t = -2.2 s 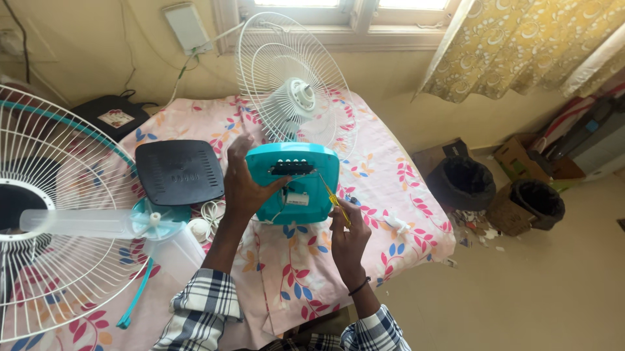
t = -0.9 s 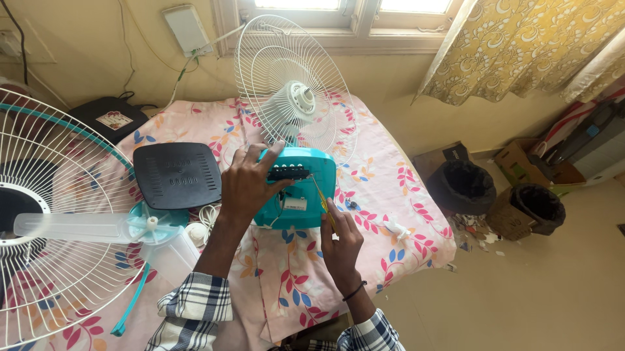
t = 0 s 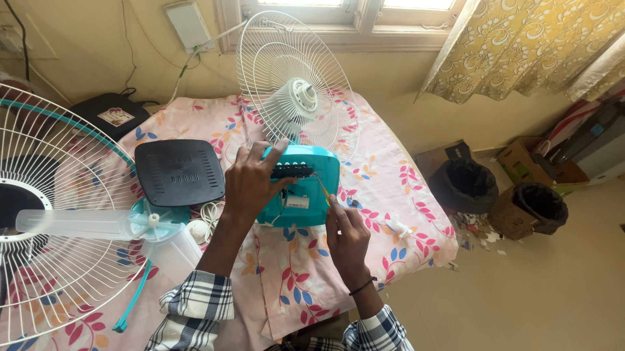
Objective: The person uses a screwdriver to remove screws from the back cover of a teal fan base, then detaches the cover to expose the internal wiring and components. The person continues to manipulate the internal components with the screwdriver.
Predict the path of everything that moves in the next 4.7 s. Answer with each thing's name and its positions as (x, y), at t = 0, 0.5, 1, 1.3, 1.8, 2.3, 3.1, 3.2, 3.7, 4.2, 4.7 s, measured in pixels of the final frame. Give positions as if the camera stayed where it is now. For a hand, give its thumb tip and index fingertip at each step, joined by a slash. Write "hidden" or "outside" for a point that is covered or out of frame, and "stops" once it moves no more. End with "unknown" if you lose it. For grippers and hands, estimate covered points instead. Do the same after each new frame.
yellow-handled screwdriver: (327, 198) (326, 195) (326, 196) (325, 192) (325, 189) (327, 191) (327, 182) (327, 181) (330, 180) (329, 178) (326, 177)
right hand: (330, 212)/(332, 195) (330, 212)/(330, 195) (327, 210)/(332, 192) (325, 206)/(331, 190) (326, 197)/(330, 193) (338, 193)/(322, 194) (333, 205)/(331, 182) (333, 204)/(332, 181) (332, 185)/(332, 181) (331, 186)/(332, 180) (339, 193)/(336, 170)

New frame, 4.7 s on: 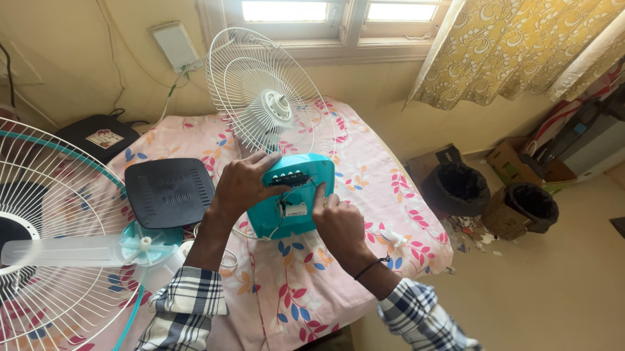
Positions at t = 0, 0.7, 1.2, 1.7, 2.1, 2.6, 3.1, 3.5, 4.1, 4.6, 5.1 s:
yellow-handled screwdriver: (316, 190) (322, 204) (324, 205) (315, 210) (316, 212) (316, 210) (320, 208) (317, 196) (320, 205) (317, 198) (323, 204)
left hand: (290, 190)/(280, 155) (287, 192)/(274, 157) (286, 190)/(259, 160) (272, 195)/(253, 165) (271, 193)/(259, 177) stops
right hand: (330, 206)/(325, 183) (321, 212)/(325, 190) (326, 214)/(320, 199) (323, 225)/(312, 216) (324, 224)/(312, 215) (322, 223)/(313, 211) (325, 215)/(323, 205) (329, 221)/(322, 199) (325, 213)/(326, 205) (326, 217)/(320, 196) (323, 217)/(319, 202)

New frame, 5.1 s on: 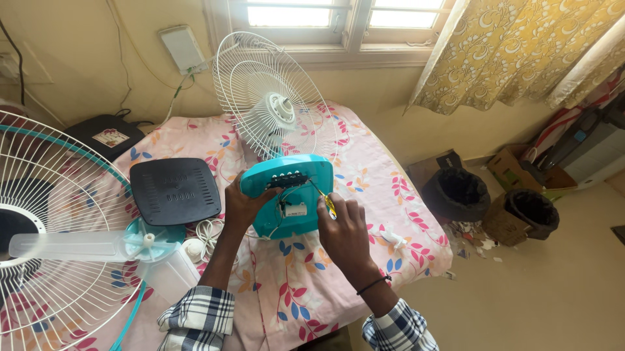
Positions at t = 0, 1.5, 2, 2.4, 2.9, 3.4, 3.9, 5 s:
right hand: (326, 215)/(322, 200) (326, 203)/(332, 194) (330, 213)/(322, 198) (335, 212)/(338, 206) (336, 223)/(328, 210) (337, 221)/(327, 209) (339, 220)/(328, 209) (334, 217)/(330, 203)

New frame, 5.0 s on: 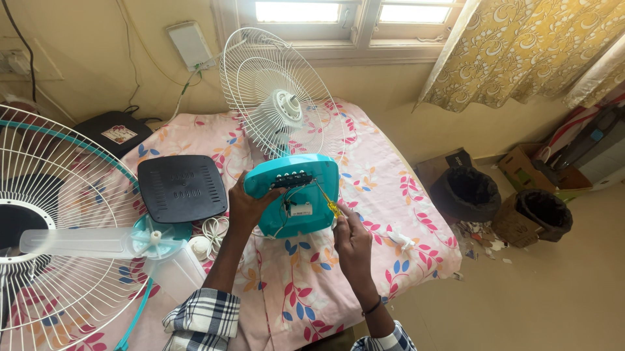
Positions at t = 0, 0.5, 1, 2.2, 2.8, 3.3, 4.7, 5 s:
right hand: (341, 218)/(337, 203) (336, 225)/(331, 208) (330, 214)/(335, 212) (331, 218)/(335, 205) (337, 214)/(332, 201) (332, 225)/(328, 202) (328, 216)/(329, 198) (337, 214)/(330, 196)

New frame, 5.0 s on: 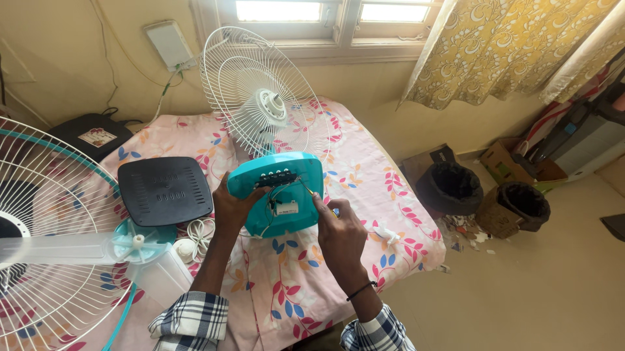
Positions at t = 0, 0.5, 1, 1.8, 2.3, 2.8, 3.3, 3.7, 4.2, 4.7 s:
yellow-handled screwdriver: (312, 195) (314, 214) (316, 214) (315, 205) (316, 205) (311, 199) (311, 200) (338, 209) (333, 208) (328, 211)
right hand: (322, 212)/(315, 194) (316, 221)/(320, 215) (319, 225)/(324, 212) (320, 216)/(317, 205) (320, 216)/(319, 205) (314, 215)/(313, 200) (313, 212)/(317, 201) (338, 214)/(343, 206) (332, 213)/(338, 210) (318, 196)/(320, 191)

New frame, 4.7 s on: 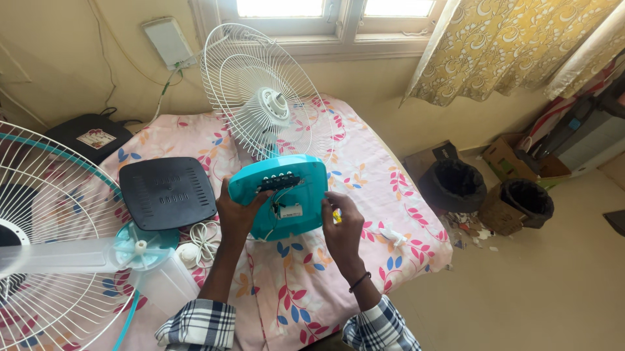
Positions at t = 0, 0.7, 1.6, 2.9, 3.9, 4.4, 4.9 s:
yellow-handled screwdriver: (336, 216) (338, 216) (338, 216) (338, 216) (334, 219) (344, 222) (275, 222)
right hand: (325, 201)/(327, 195) (302, 183)/(307, 181) (348, 201)/(350, 198) (344, 199)/(342, 196) (336, 224)/(338, 211) (342, 230)/(346, 222) (290, 232)/(291, 213)

